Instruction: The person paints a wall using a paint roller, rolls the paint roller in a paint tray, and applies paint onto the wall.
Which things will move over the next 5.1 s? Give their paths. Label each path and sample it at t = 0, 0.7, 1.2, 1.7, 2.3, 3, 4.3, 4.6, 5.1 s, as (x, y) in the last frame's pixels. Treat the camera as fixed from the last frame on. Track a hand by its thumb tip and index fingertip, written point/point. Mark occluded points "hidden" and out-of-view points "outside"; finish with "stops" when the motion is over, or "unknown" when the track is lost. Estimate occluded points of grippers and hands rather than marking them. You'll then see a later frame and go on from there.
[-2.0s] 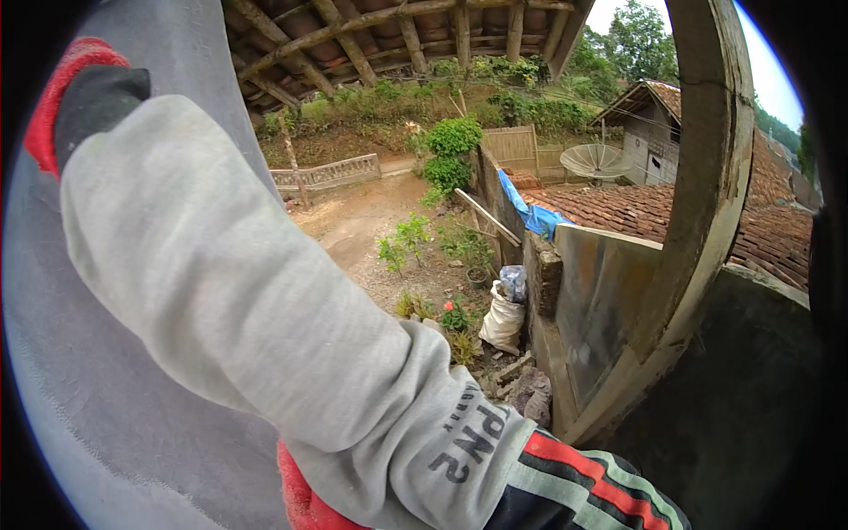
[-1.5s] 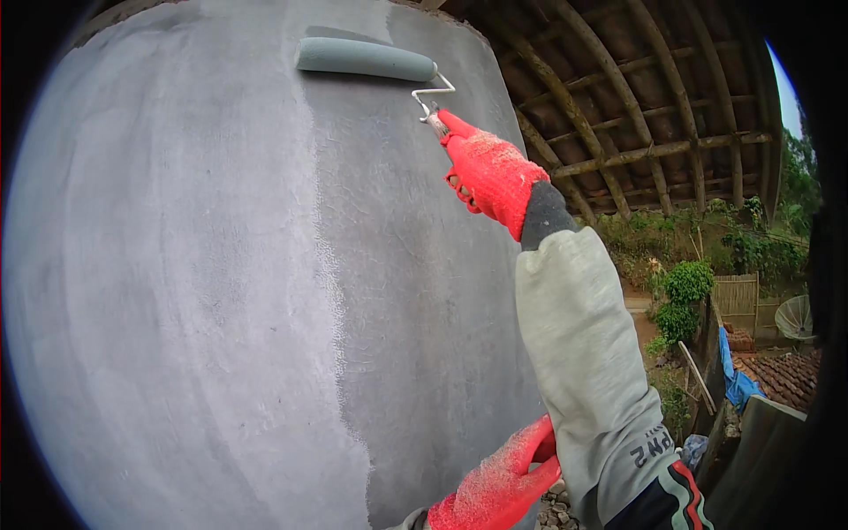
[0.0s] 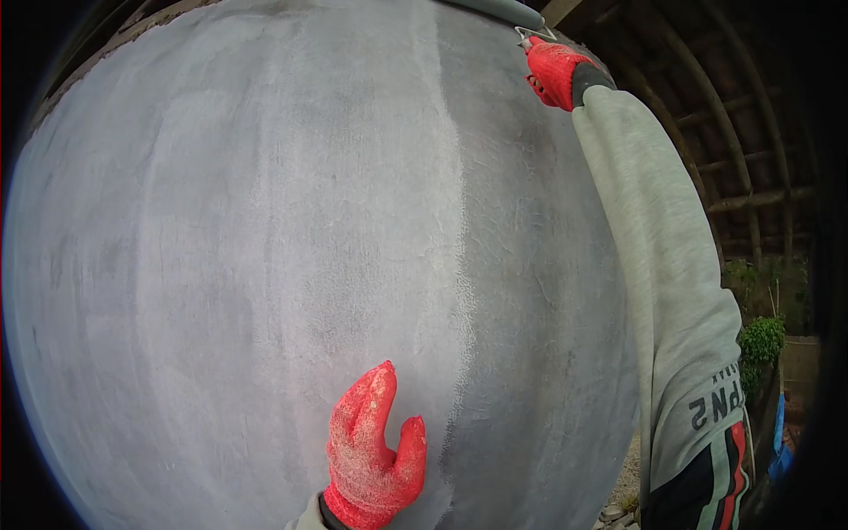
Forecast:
paint roller with light blue sleeve: (497, 8) (489, 9) outside (529, 15) (509, 7) (513, 36) (605, 417) hidden hidden
left hand: (410, 429)/(394, 378) (383, 412)/(369, 364) (392, 408)/(384, 372) (394, 409)/(385, 372) (395, 408)/(386, 371) (404, 411)/(404, 373) (604, 377)/(603, 371) (582, 499)/(582, 479) outside
right hand: (523, 37)/(527, 60) (538, 57)/(536, 67) (573, 57)/(567, 58) (560, 49)/(563, 64) (549, 29)/(553, 45) (592, 99)/(591, 106) (608, 434)/(609, 391) (592, 514)/(588, 492) unknown

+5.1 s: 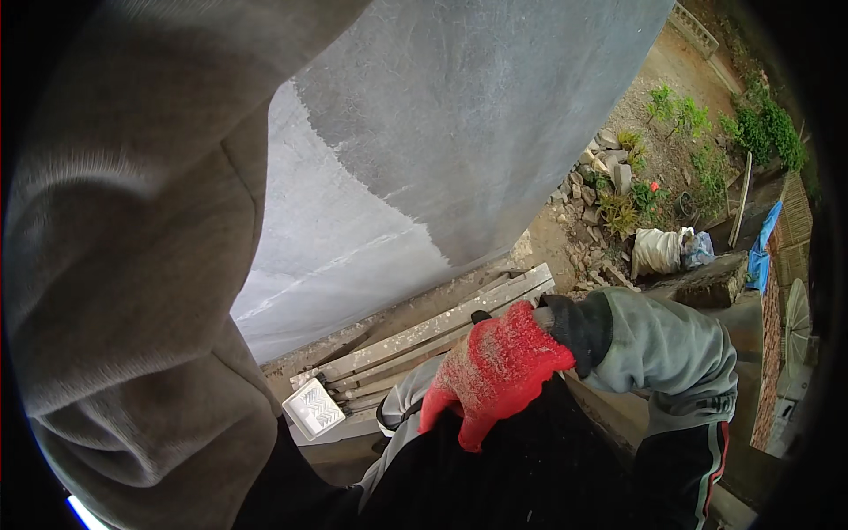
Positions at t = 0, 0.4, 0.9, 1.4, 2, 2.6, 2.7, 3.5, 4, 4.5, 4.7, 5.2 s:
right hand: (474, 450)/(441, 421) (486, 328)/(457, 283) (521, 279)/(520, 232) (498, 265)/(520, 155) (553, 244)/(538, 150) (467, 20)/outside outside outside outside (471, 208)/(441, 151) (511, 265)/(488, 225) (636, 101)/(607, 81)

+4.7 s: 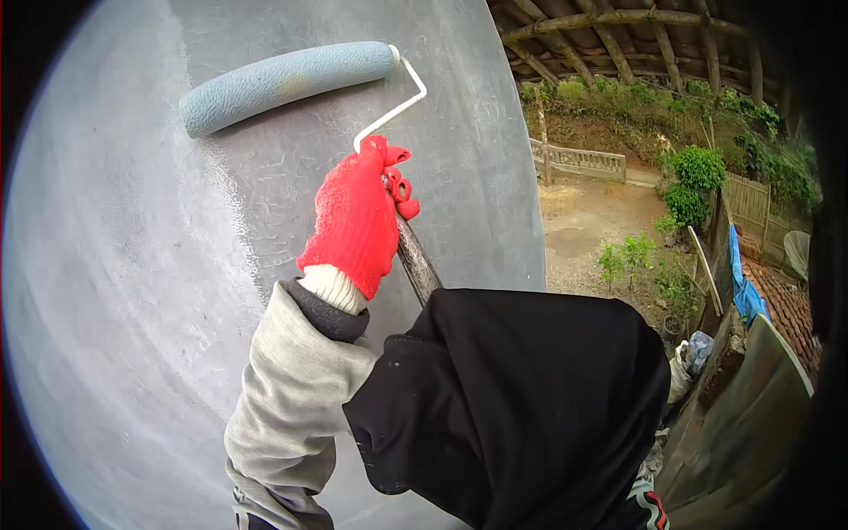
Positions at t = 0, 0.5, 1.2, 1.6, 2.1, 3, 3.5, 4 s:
paint roller with light blue sleeve: (289, 82) (286, 88) (276, 60) (303, 100) (290, 80) (374, 255) (365, 251) (339, 194)
left hand: (380, 136)/(401, 155) (377, 151)/(402, 170) (341, 233)/(366, 231) unknown
right hand: (447, 482)/(436, 465) (497, 358)/(487, 348) (410, 237)/(418, 178) (427, 287)/(432, 231) (430, 266)/(433, 212) (445, 398)/(451, 352) (445, 409)/(452, 362) (438, 374)/(426, 371)

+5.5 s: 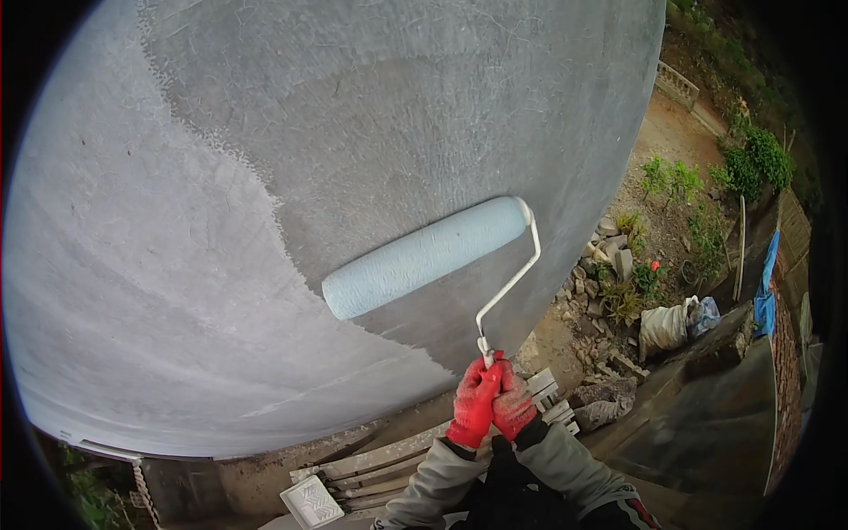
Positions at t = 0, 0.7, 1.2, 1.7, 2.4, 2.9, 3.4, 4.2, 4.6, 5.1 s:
paint roller with light blue sleeve: (427, 256) (442, 330) (408, 230) (442, 331) (435, 311) (447, 331) (454, 335) (453, 327) (461, 359) (453, 319)
left hand: (493, 369)/(498, 356) (484, 398)/(489, 390) (470, 356)/(480, 346) (473, 376)/(479, 375) (471, 363)/(478, 361) (478, 379)/(484, 379) (482, 380)/(488, 380) (485, 377)/(491, 373) (487, 394)/(492, 393) (488, 378)/(494, 374)
right hand: (483, 381)/(485, 368) (479, 406)/(482, 398) (465, 363)/(471, 346) (470, 383)/(474, 373) (470, 371)/(473, 360) (475, 387)/(478, 378) (479, 389)/(484, 376) (484, 387)/(491, 371) (486, 404)/(492, 395) (486, 388)/(493, 375)

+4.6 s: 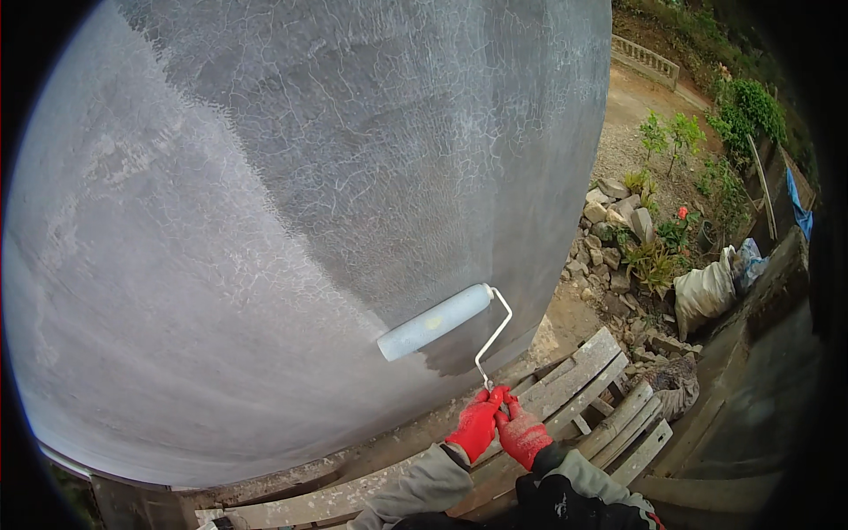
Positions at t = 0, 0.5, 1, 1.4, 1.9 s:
paint roller with light blue sleeve: (435, 322) (386, 182) (441, 337) (431, 313) (440, 341)
left hand: (497, 391)/(506, 390) (494, 329)/(508, 322) (497, 395)/(507, 396) (503, 394)/(515, 392) (502, 390)/(508, 390)
right hand: (495, 412)/(507, 394) (493, 366)/(505, 331) (495, 413)/(506, 400) (504, 419)/(508, 402) (499, 410)/(498, 407)

